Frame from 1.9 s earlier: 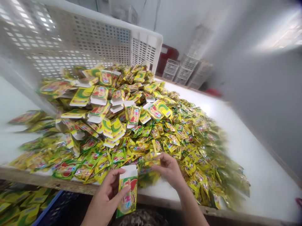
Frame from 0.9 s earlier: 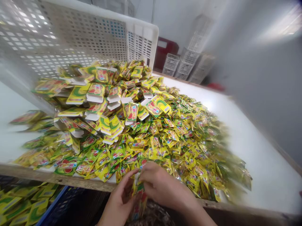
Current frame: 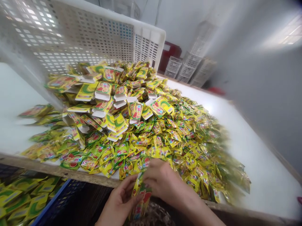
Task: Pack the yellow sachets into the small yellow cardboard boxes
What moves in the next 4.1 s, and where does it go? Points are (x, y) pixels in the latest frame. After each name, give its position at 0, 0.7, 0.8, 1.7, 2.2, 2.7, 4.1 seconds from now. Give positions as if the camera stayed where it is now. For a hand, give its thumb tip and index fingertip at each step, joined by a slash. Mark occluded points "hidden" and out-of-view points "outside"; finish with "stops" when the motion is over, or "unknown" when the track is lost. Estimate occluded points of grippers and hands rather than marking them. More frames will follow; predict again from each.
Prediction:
yellow sachet: (141, 179) (137, 185) (138, 185) hidden hidden hidden hidden
left hand: (143, 193)/(142, 176) (142, 190)/(142, 176) (142, 190)/(142, 177) (143, 193)/(145, 178) (134, 187)/(140, 177) (133, 185)/(134, 180) (115, 181)/(118, 171)
right hand: (148, 180)/(148, 186) (137, 182)/(137, 181) (137, 181)/(137, 181) (137, 195)/(139, 197) (146, 187)/(144, 176) (141, 182)/(139, 182) (151, 168)/(155, 167)

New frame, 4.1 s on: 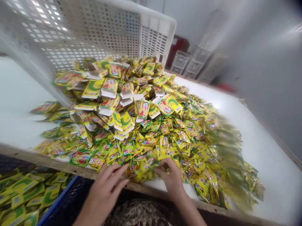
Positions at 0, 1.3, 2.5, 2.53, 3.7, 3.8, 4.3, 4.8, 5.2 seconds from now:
small yellow cardboard box: (118, 121) (118, 121) (153, 174) stops
yellow sachet: hidden (150, 163) (159, 156) (159, 156) (158, 166) (156, 165) (156, 163) (156, 167) hidden
left hand: (122, 181)/(124, 171) (112, 136)/(117, 125) (151, 169)/(154, 162) (151, 169)/(154, 162) (159, 174)/(157, 171) (159, 173)/(157, 172) (159, 167)/(160, 164) (156, 176)/(158, 165) (158, 174)/(158, 162)
right hand: (158, 168)/(162, 168) (147, 169)/(150, 170) (162, 162)/(160, 157) (162, 162)/(160, 157) (160, 166)/(160, 171) (161, 165)/(157, 166) (161, 166)/(158, 164) (154, 180)/(151, 169) (155, 167)/(157, 168)

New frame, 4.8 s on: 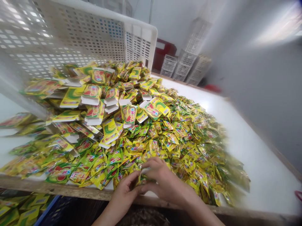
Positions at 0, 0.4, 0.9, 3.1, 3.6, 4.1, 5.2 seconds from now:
small yellow cardboard box: (110, 129) (110, 129) (110, 129) (110, 129) (110, 129) (110, 129) (120, 125)
yellow sachet: hidden hidden hidden hidden (136, 156) (132, 161) (145, 177)
left hand: (146, 184)/(147, 171) (147, 182)/(148, 168) (140, 176)/(145, 170) unknown
right hand: (142, 188)/(139, 177) (144, 174)/(145, 176) (154, 172)/(151, 167) (141, 150)/(143, 142) (137, 151)/(142, 150) (133, 162)/(135, 155) (147, 188)/(141, 182)

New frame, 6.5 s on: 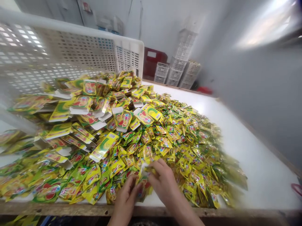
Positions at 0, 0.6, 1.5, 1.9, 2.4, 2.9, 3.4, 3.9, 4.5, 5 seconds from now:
small yellow cardboard box: (143, 184) (143, 187) (145, 194) (144, 189) (145, 189) (145, 190) (145, 191) (130, 190) hidden hidden
yellow sachet: (149, 167) (144, 178) hidden hidden hidden hidden hidden hidden hidden hidden
left hand: (142, 182)/(143, 179) (146, 189)/(147, 177) (143, 188)/(149, 178) (142, 185)/(149, 174) (145, 179)/(147, 178) (143, 189)/(145, 177) (142, 189)/(145, 178) (123, 188)/(126, 179) (106, 185)/(109, 175) (111, 174)/(106, 168)
right hand: (154, 174)/(149, 172) (149, 179)/(146, 180) (149, 188)/(151, 186) (149, 180)/(146, 178) (148, 180)/(148, 179) (149, 189)/(149, 181) (150, 187)/(149, 181) (153, 175)/(149, 173) (158, 170)/(156, 161) (151, 172)/(152, 172)

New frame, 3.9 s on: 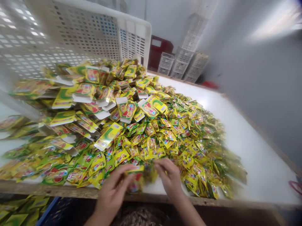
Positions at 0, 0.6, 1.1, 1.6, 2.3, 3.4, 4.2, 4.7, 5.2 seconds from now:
small yellow cardboard box: (109, 136) (109, 136) (109, 136) (109, 136) (108, 134) (150, 176) (147, 178) stops
yellow sachet: hidden (147, 155) (150, 156) (136, 164) (151, 164) (160, 163) hidden hidden hidden
left hand: (127, 176)/(130, 168) (110, 173)/(112, 164) (115, 163)/(110, 157) (130, 166)/(128, 161) (103, 145)/(108, 135) (152, 175)/(149, 160) (147, 176)/(148, 167) (145, 173)/(146, 167) (147, 174)/(150, 171)
right hand: (157, 166)/(152, 164) (161, 162)/(159, 153) (155, 164)/(155, 164) (139, 164)/(142, 164) (149, 159)/(152, 164) (160, 168)/(156, 164) (154, 176)/(150, 177) (154, 170)/(150, 171) (153, 173)/(152, 171)

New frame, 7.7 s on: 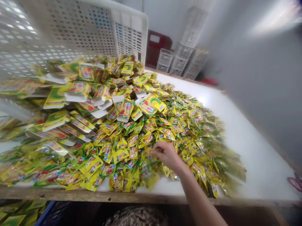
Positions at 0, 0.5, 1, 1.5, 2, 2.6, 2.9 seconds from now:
small yellow cardboard box: hidden hidden (81, 124) (123, 148) (134, 162) (145, 161) (145, 165)
yellow sachet: hidden hidden (157, 154) (169, 157) (151, 148) (155, 157) (152, 161)
right hand: (152, 151)/(154, 152) (154, 160)/(148, 153) (162, 164)/(158, 163) (169, 155)/(170, 159) (150, 147)/(150, 150) (154, 156)/(153, 155) (155, 164)/(154, 163)

